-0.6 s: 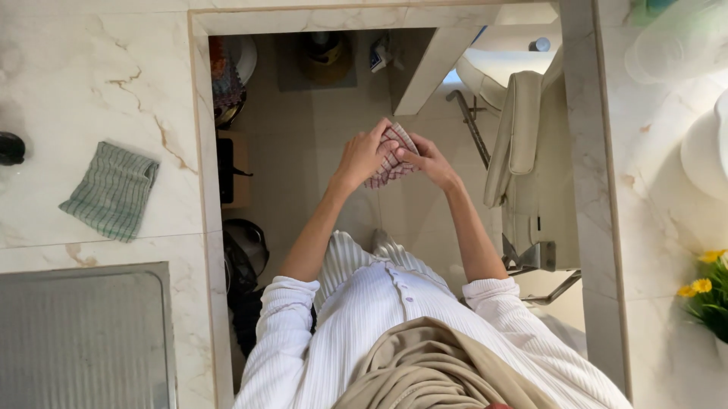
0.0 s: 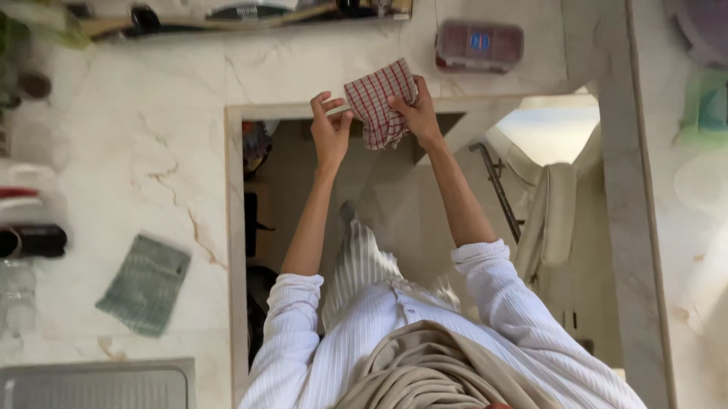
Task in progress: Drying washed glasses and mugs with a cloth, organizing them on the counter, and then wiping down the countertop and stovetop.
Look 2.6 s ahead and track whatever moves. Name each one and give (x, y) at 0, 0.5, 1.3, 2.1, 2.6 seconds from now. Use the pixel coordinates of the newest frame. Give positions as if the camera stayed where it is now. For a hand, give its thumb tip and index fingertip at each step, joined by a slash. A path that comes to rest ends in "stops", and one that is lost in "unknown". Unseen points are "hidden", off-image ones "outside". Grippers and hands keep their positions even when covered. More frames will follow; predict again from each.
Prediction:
red and white checkered cloth: (380, 102) (375, 92) (393, 94) outside outside
left hand: (349, 110)/(331, 94) (339, 102)/(330, 84) (342, 68)/(340, 51) (319, 51)/(315, 36) (319, 46)/(315, 35)
right hand: (389, 95)/(400, 80) (349, 89)/(360, 62) (391, 60)/(400, 59) outside outside

